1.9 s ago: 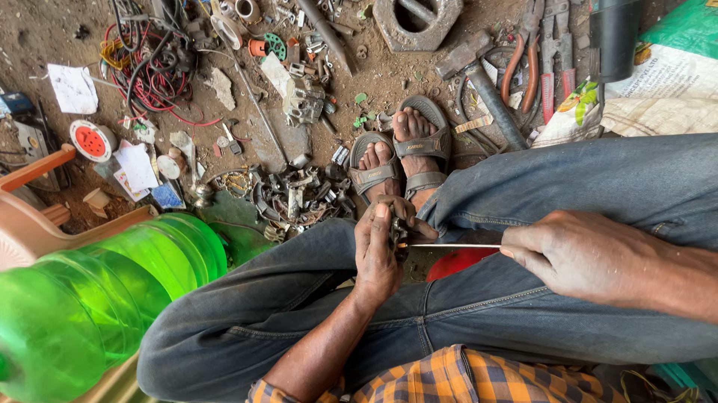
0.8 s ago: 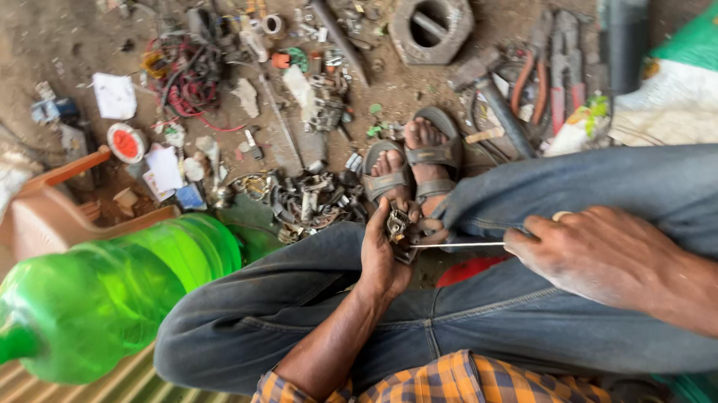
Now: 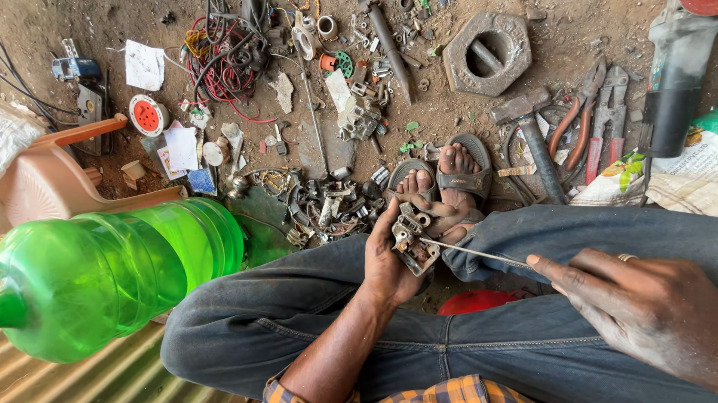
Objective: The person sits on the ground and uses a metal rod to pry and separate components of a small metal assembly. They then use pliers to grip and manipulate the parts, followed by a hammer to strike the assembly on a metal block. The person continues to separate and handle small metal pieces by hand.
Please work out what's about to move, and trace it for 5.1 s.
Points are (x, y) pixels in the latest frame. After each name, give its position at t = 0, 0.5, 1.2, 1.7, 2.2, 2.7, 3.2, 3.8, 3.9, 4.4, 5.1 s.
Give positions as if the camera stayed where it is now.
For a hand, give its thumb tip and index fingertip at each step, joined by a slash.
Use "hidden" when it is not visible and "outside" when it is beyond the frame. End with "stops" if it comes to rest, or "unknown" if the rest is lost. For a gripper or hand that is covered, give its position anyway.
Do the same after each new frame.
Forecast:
small metal assembly: (413, 240) (416, 242) (414, 241) (419, 241) (419, 246) (442, 274) (443, 270) (445, 264) (443, 268) (441, 266) (438, 264)
long thin screwdriver: (518, 263) (516, 264) (513, 264) (513, 265) (511, 269) (526, 294) (528, 288) (535, 288) (537, 298) (530, 292) (530, 277)
left hand: (388, 201)/(427, 199) (396, 209)/(430, 213) (388, 205)/(424, 210) (397, 209)/(432, 214) (394, 218)/(420, 232) (447, 261)/(467, 255) (440, 255)/(456, 263) (434, 241)/(454, 260) (435, 246)/(453, 259) (442, 263)/(454, 266) (428, 231)/(452, 255)
right hand: (567, 303)/(528, 263) (570, 307)/(522, 259) (563, 307)/(522, 259) (565, 306)/(521, 260) (579, 300)/(523, 272) (558, 317)/(567, 322) (543, 307)/(544, 307) (535, 307)/(529, 279) (551, 320)/(526, 300) (538, 308)/(566, 314) (581, 278)/(577, 275)

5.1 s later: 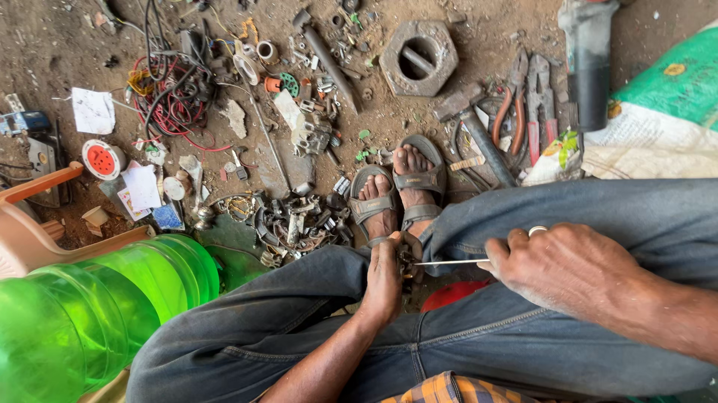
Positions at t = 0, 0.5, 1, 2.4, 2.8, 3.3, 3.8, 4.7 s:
small metal assembly: (405, 263) (378, 246) (367, 247) (386, 265) (391, 270) (393, 270) (398, 272) (389, 258)
long thin screwdriver: (488, 261) (498, 232) (506, 256) (489, 276) (490, 275) (487, 274) (486, 267) (477, 257)
left hand: (391, 232)/(417, 252) (349, 205)/(381, 227) (339, 211)/(386, 235) (376, 247)/(419, 244) (380, 250)/(420, 250) (382, 247)/(419, 254) (383, 247)/(422, 257) (377, 222)/(420, 230)
right hand: (533, 255)/(530, 252) (544, 243)/(524, 218) (552, 269)/(531, 249) (502, 295)/(521, 299) (498, 288)/(513, 287) (506, 288)/(513, 280) (527, 265)/(502, 250) (526, 259)/(482, 241)

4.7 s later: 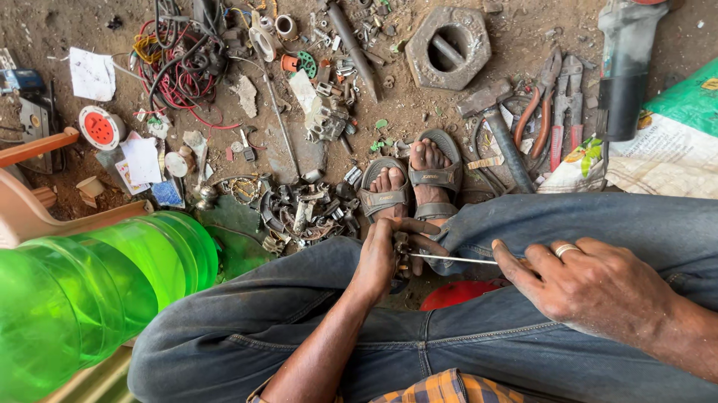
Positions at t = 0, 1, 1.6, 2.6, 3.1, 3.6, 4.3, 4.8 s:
small metal assembly: (401, 255) hidden hidden (378, 220) (370, 216) (363, 217) (362, 216) (371, 221)
long thin screwdriver: (494, 262) (578, 136) (606, 128) (517, 231) (516, 240) (514, 241) stops
left hand: (392, 218)/(435, 229) (405, 150)/(402, 140) (399, 112)/(378, 105) (347, 171)/(397, 185) (336, 182)/(383, 194) (330, 180)/(368, 192) (323, 184)/(369, 193) (333, 182)/(383, 199)
right hand: (545, 268)/(500, 246) (615, 173)/(624, 160) (627, 165)/(636, 139) (548, 250)/(540, 227) (558, 263)/(536, 233) (556, 267)/(535, 238) (560, 273)/(529, 244) (553, 270)/(530, 240)

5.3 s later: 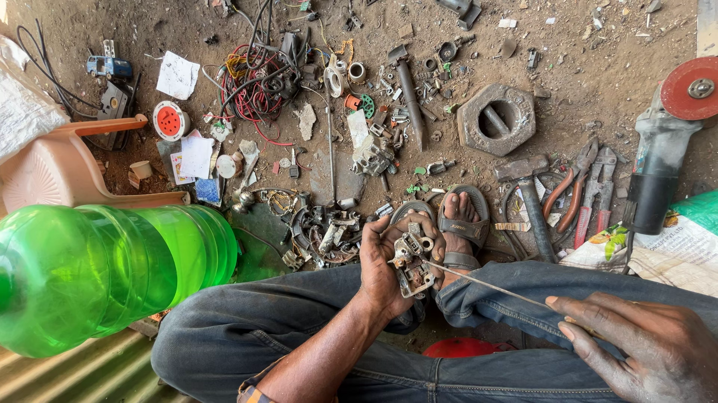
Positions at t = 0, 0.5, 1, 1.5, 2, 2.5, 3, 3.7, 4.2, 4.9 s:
small metal assembly: (413, 261) (431, 251) (498, 305) (513, 303) (490, 144) (500, 118) (423, 132) (328, 84) (489, 124) (492, 127)
long thin screwdriver: (536, 303) (593, 287) (545, 280) (573, 286) hidden hidden hidden hidden hidden hidden
hammer with dark handle: (533, 204) (533, 204) (533, 204) (533, 204) (533, 204) (533, 204) (533, 204) (533, 204) (533, 204) (571, 181)
left hand: (382, 213)/(432, 232) (402, 224)/(442, 207) (510, 344)/(482, 238) (508, 338)/(511, 273) (495, 162)/(491, 128) (510, 140)/(493, 106) (436, 140)/(416, 120) (346, 89)/(318, 80) (492, 146)/(476, 114) (399, 128)/(400, 122)
right hand: (568, 336)/(555, 303) (581, 301)/(586, 284) (536, 318)/(525, 266) (546, 301)/(544, 269) (668, 226)/(673, 206) (516, 228)/(546, 201) (515, 108)/(520, 86) (370, 215)/(369, 210) (521, 198)/(543, 184) (558, 206)/(553, 203)

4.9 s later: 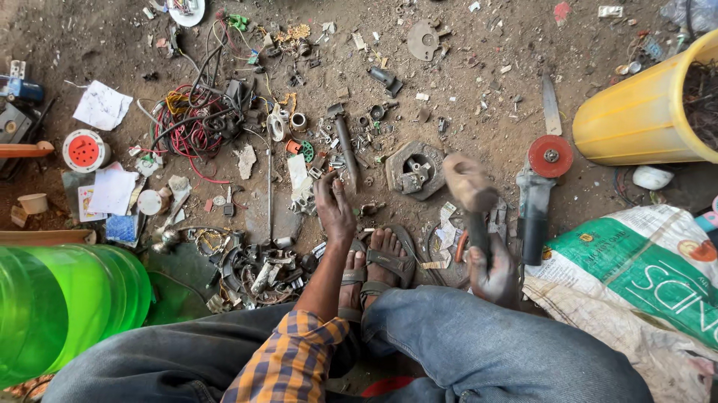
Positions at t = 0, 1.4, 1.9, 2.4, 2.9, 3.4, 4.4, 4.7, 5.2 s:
hammer with dark handle: (476, 218) (484, 206) hidden hidden hidden hidden hidden (460, 286) (460, 286)
metal bracket with copper coil: hidden hidden hidden hidden hidden (180, 262) (337, 277) (326, 262) (328, 263)
left hand: (337, 171)/(338, 167) (362, 181)/(360, 167) (209, 37)/(203, 40) (143, 284)/(140, 286) (173, 274)/(159, 276) (205, 251)/(149, 232) (355, 304)/(357, 253) (332, 287)/(333, 235) (329, 290)/(335, 240)
right hand: (467, 238)/(464, 238) (467, 221)/(461, 223) (428, 213)/(429, 211) (451, 203)/(453, 199) (459, 211)/(462, 204) (481, 193)/(482, 178) (398, 175)/(420, 136) (406, 169)/(417, 153) (402, 168)/(417, 156)

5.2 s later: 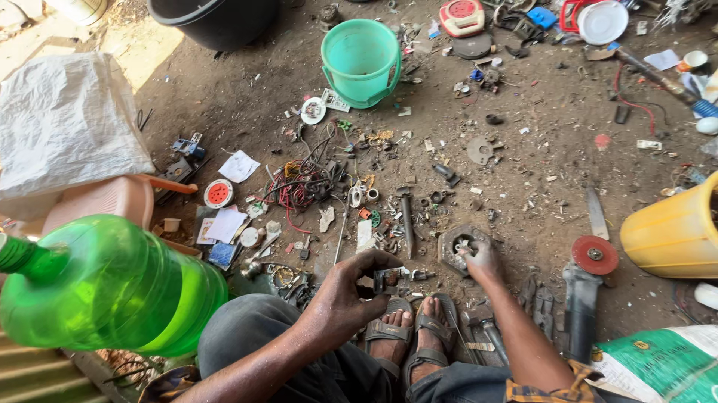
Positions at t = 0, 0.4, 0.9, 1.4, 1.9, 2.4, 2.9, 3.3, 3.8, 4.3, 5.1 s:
small metal assembly: (464, 247) (466, 247) (463, 245) (459, 238) (459, 238) (459, 238) (459, 238) (462, 242) (455, 318) (452, 310) (433, 319)
hammer with dark handle: (494, 336) (494, 336) (494, 336) (491, 323) (465, 256) (494, 230) (473, 245) stops
metal bracket with copper coil: (388, 281) (394, 287) (393, 287) (381, 283) (380, 285) (372, 279) (363, 274) (359, 287) (409, 331) (410, 336) hidden
left hand: (386, 301)/(396, 266) (396, 308)/(405, 280) (399, 306)/(399, 278) (382, 304)/(388, 267) (380, 307)/(384, 268) (375, 304)/(379, 264) (361, 298)/(373, 257) (384, 308)/(375, 283) (442, 346)/(438, 309) (440, 342)/(439, 332) (413, 326)/(435, 334)
right hand: (453, 242)/(467, 236) (456, 241)/(468, 236) (455, 239)/(467, 235) (482, 346)/(507, 343) (491, 293)/(492, 272) (513, 249)/(523, 256) (485, 259)/(502, 240) (464, 240)/(465, 237) (483, 326)/(474, 333) (469, 347)/(459, 312) (444, 354)/(443, 339)

